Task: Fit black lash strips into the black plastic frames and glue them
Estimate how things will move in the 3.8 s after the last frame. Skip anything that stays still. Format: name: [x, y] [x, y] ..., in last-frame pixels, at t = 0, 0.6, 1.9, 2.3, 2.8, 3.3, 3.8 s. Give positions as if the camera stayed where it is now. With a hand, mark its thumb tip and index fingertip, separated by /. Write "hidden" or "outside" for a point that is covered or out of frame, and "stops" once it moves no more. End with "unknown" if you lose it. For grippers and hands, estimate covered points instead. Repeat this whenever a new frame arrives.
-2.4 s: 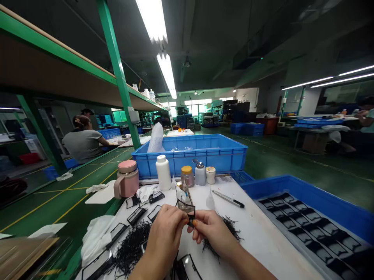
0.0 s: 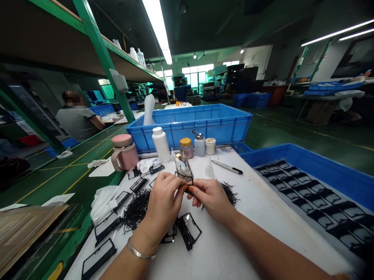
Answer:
left hand: [185, 185]/[187, 189] [185, 183]/[181, 179] [187, 184]/[181, 183] [188, 185]/[181, 183] [187, 183]/[181, 184] [187, 183]/[182, 182] [158, 175]/[157, 169]
right hand: [189, 187]/[188, 195] [189, 184]/[186, 192] [194, 191]/[185, 190] [195, 190]/[186, 191] [190, 187]/[186, 193] [189, 184]/[186, 191] [192, 182]/[190, 181]

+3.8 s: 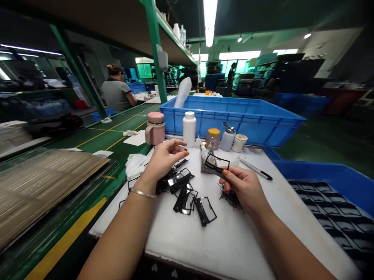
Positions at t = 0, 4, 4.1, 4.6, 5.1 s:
left hand: [189, 154]/[188, 149] [174, 155]/[172, 160] [177, 156]/[177, 156] [205, 162]/[200, 161] [210, 162]/[204, 165]

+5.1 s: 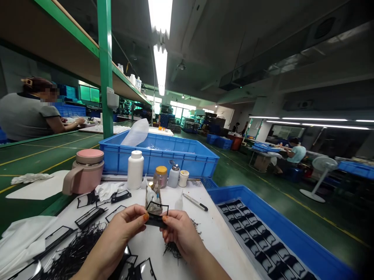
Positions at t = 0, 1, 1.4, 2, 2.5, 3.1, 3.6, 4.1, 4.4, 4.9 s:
black plastic frame: [157, 214] [164, 216] [164, 216] [162, 218] [161, 220] [160, 221] [161, 219] [162, 221] [163, 220] [161, 223]
left hand: [151, 212]/[146, 216] [153, 216]/[148, 217] [153, 218]/[149, 221] [155, 222]/[153, 225] [154, 222]/[154, 225] [153, 222]/[153, 226] [151, 223]/[153, 227] [153, 222]/[153, 226] [156, 219]/[153, 216] [156, 223]/[152, 225]
right hand: [162, 215]/[159, 218] [163, 215]/[160, 219] [162, 217]/[158, 221] [167, 214]/[156, 222] [166, 216]/[154, 223] [164, 218]/[154, 224] [162, 223]/[155, 223] [159, 227]/[156, 227] stops

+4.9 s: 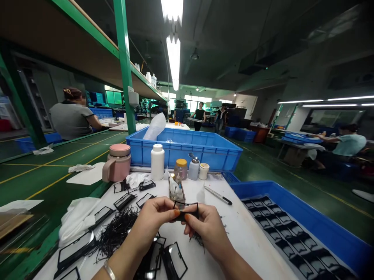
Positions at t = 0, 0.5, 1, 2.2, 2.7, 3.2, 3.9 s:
right hand: [184, 215]/[181, 215] [185, 214]/[182, 210] [186, 214]/[184, 211] [190, 204]/[183, 207] [190, 205]/[184, 210] [192, 206]/[180, 209] [189, 210]/[180, 209]

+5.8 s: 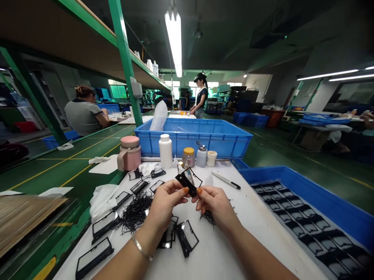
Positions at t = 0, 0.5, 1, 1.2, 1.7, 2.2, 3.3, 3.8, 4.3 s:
black plastic frame: [189, 181] [193, 185] [192, 187] [192, 186] [193, 186] [193, 185] [182, 177] [181, 176] [187, 180]
small translucent glue bottle: [209, 180] [209, 180] [209, 180] [209, 180] [209, 180] [209, 180] [209, 180] [211, 177] [215, 192]
left hand: [189, 188]/[186, 190] [191, 190]/[191, 190] [190, 191]/[191, 193] [190, 190]/[191, 193] [187, 189]/[187, 190] [188, 189]/[188, 190] [181, 184]/[183, 187] [180, 182]/[182, 185] [184, 186]/[187, 189]
right hand: [197, 187]/[193, 198] [200, 191]/[205, 204] [201, 192]/[205, 205] [201, 192]/[205, 205] [201, 192]/[205, 204] [201, 191]/[206, 204] [222, 171]/[222, 169] [208, 175]/[209, 173] [208, 194]/[212, 187]

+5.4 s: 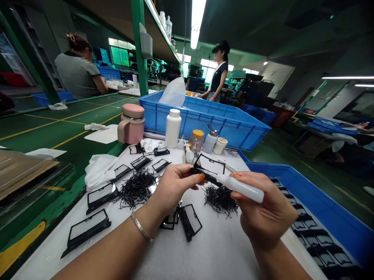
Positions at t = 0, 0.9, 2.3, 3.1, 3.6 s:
small translucent glue bottle: [241, 187] [240, 188] [256, 191] stops
right hand: [229, 189]/[238, 179] [228, 189]/[237, 179] [243, 192]/[249, 183] [238, 190]/[245, 183] [239, 190]/[247, 182]

